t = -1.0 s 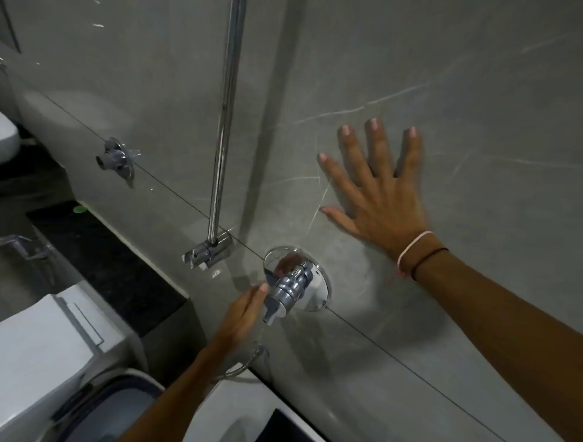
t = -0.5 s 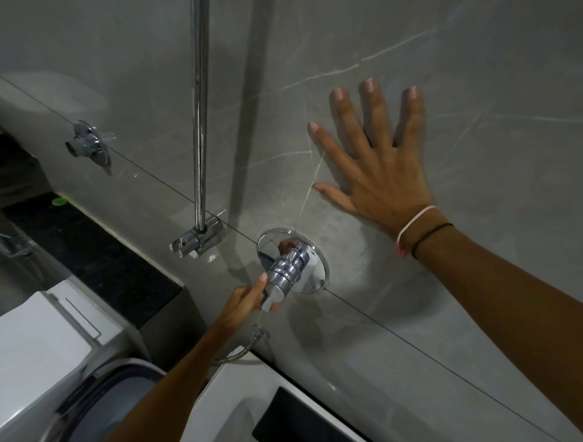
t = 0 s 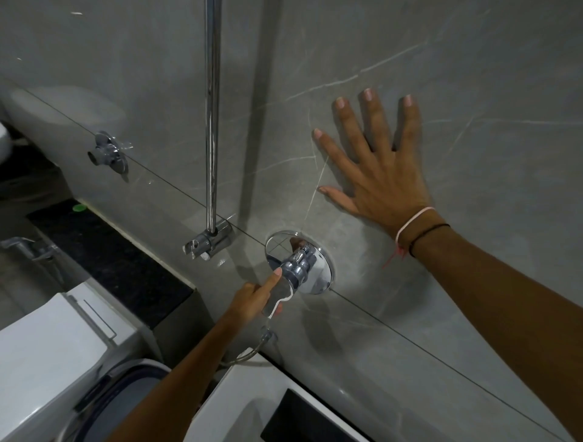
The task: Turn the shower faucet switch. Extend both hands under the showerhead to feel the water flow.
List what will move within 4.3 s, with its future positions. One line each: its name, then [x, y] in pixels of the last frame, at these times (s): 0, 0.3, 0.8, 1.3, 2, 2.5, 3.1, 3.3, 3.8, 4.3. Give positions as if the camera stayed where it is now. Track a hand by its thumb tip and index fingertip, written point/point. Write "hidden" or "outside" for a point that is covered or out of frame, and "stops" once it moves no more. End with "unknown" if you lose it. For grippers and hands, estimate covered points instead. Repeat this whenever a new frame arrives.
left hand: [278, 270]/[273, 300] [251, 262]/[270, 280] [317, 265]/[312, 250] [338, 310]/[312, 252] [337, 323]/[317, 262] [339, 319]/[317, 260] [210, 255]/[159, 181] [92, 230]/[4, 132] unknown
right hand: [324, 186]/[323, 121] [323, 185]/[324, 121] [324, 185]/[325, 121] [325, 185]/[326, 121] [323, 186]/[326, 121] [325, 185]/[326, 119] [262, 130]/[262, 45] [180, 80]/outside unknown

